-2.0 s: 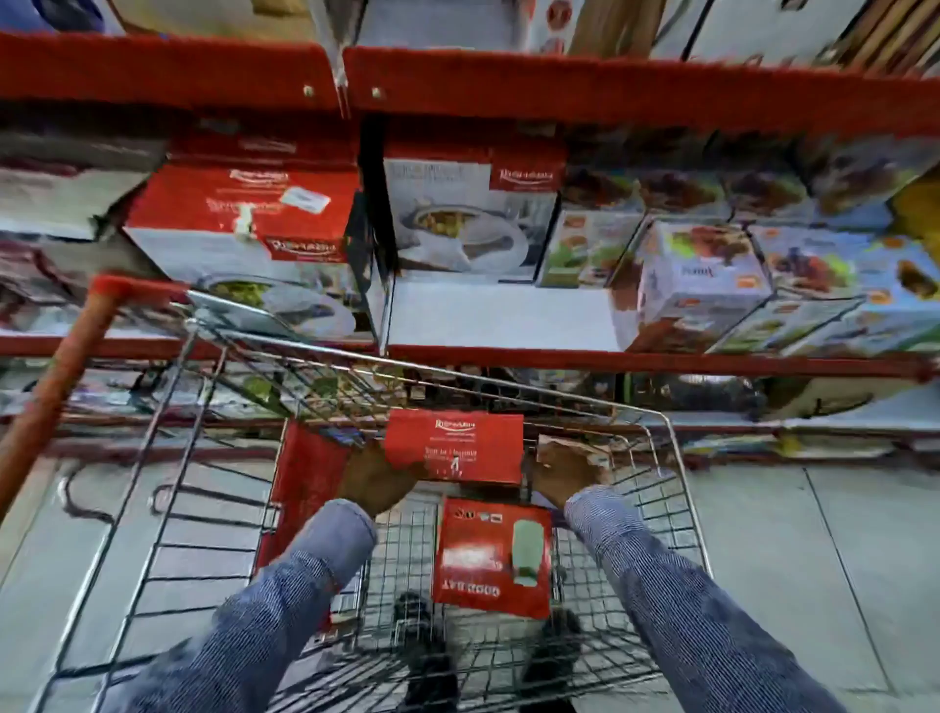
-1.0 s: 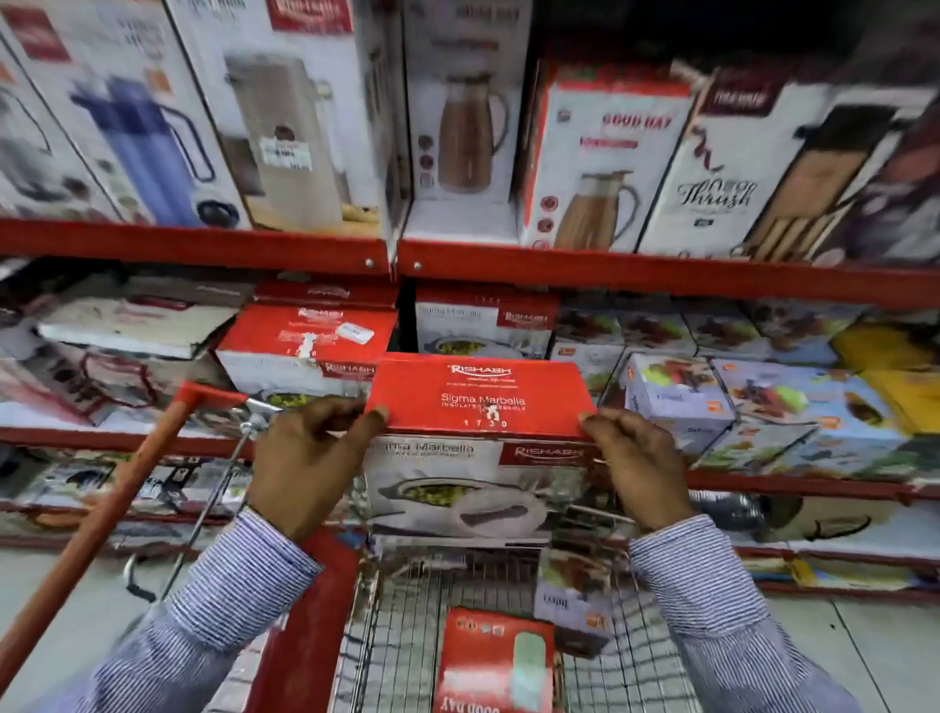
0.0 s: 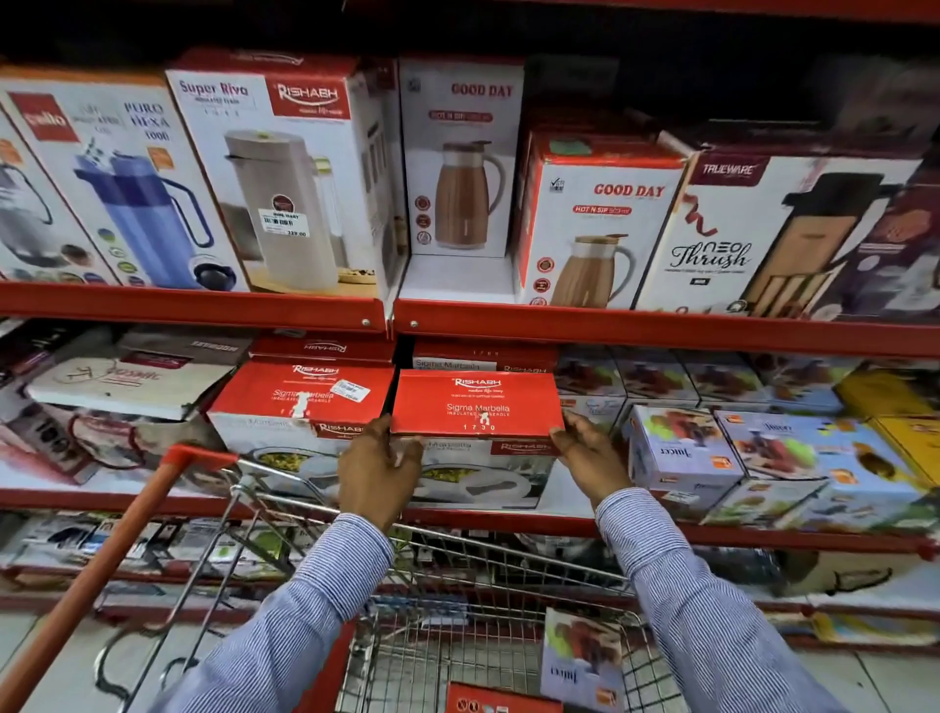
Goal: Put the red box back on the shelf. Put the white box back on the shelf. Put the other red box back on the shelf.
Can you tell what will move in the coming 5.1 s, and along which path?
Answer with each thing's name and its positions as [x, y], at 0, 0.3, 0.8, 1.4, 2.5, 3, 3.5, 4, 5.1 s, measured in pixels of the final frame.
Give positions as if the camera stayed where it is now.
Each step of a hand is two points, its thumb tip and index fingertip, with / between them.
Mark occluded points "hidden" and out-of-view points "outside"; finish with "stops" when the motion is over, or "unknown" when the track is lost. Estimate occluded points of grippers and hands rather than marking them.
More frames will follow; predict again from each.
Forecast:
small white juicer box: [583, 662] [583, 662] [583, 662] [586, 663] [621, 485] [603, 460] [595, 449] [599, 439] [599, 439]
red and white Good Day blue flask box: [502, 700] [502, 700] [502, 700] [502, 700] [502, 700] [502, 700] [502, 700] [502, 700] [503, 616]
left hand: [414, 438]/[394, 414] [455, 463]/[408, 423] [567, 631]/[546, 571] [570, 670]/[550, 673] [603, 516]/[592, 473] [580, 497]/[576, 456] [587, 477]/[594, 470] [531, 637]/[523, 573] [462, 574]/[425, 539]
right hand: [550, 427]/[545, 407] [546, 457]/[560, 420] [613, 638]/[625, 587] [619, 694]/[602, 685] [686, 514]/[683, 488] [661, 481]/[658, 456] [645, 471]/[643, 448] [605, 627]/[621, 576] [591, 562]/[586, 521]

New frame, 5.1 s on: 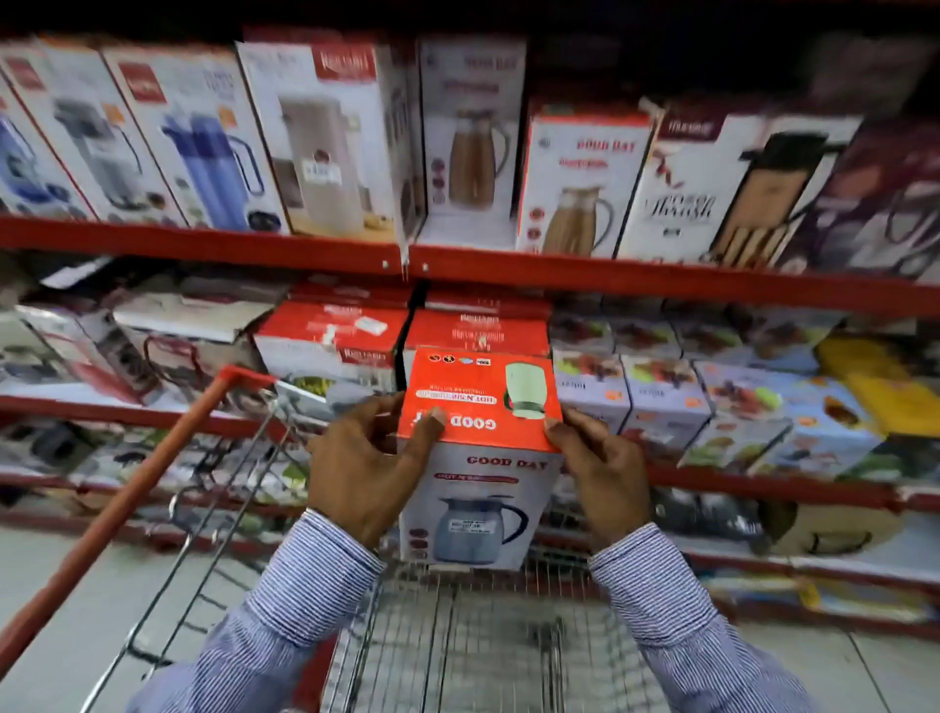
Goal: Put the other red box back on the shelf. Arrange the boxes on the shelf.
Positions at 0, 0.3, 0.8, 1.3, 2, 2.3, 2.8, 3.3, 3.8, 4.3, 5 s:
red and white Rishabh casserole box: [476, 335] [476, 335] [476, 335] [476, 335] [476, 335] [476, 335] [476, 335] [476, 335] [476, 335] [476, 335] [471, 361]
red and white Good Day blue flask box: [476, 456] [456, 299] [436, 106] [433, 67] [446, 94] [447, 100] [447, 105] [442, 104] [439, 102] [437, 92] [422, 102]
left hand: [443, 410]/[420, 398] [401, 211]/[382, 196] outside [389, 39]/[370, 25] [412, 38]/[407, 47] [435, 67]/[408, 49] [442, 110]/[394, 62] [434, 124]/[386, 65] [434, 131]/[387, 68] [430, 127]/[396, 68] [426, 343]/[414, 348]
right hand: [546, 421]/[550, 403] [555, 245]/[557, 230] [537, 25]/[552, 33] [527, 50]/[539, 20] [516, 60]/[532, 48] [515, 44]/[530, 55] [527, 74]/[522, 98] [529, 73]/[522, 102] [528, 73]/[515, 94] [533, 77]/[525, 75] [543, 348]/[528, 352]

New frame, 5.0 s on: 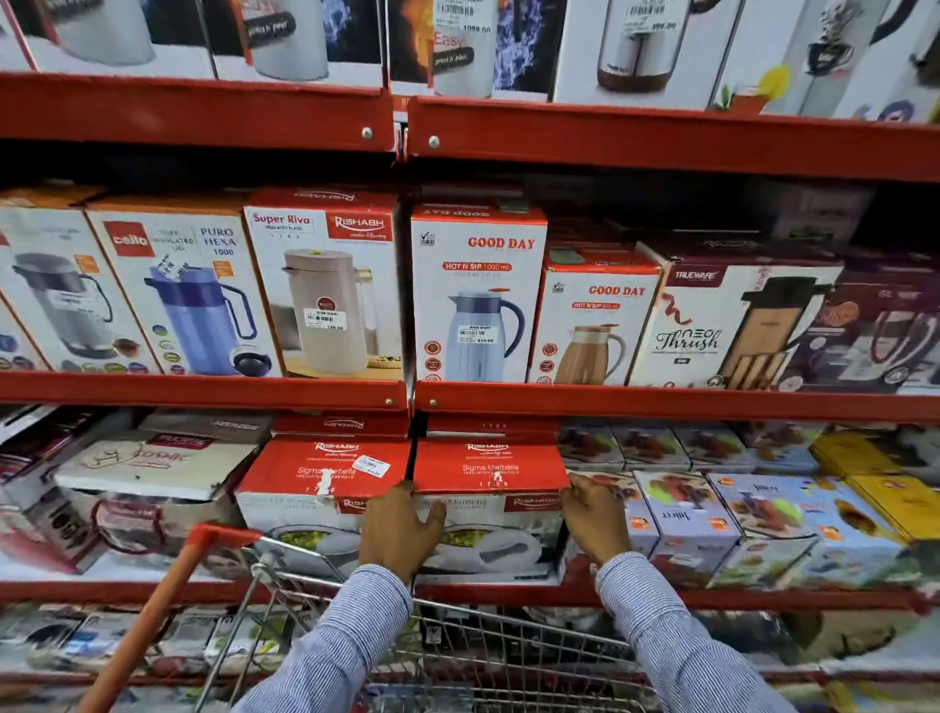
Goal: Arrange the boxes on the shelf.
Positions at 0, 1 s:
left hand: [444, 499]/[429, 504] [420, 501]/[408, 485]
right hand: [567, 491]/[550, 493] [590, 505]/[577, 481]

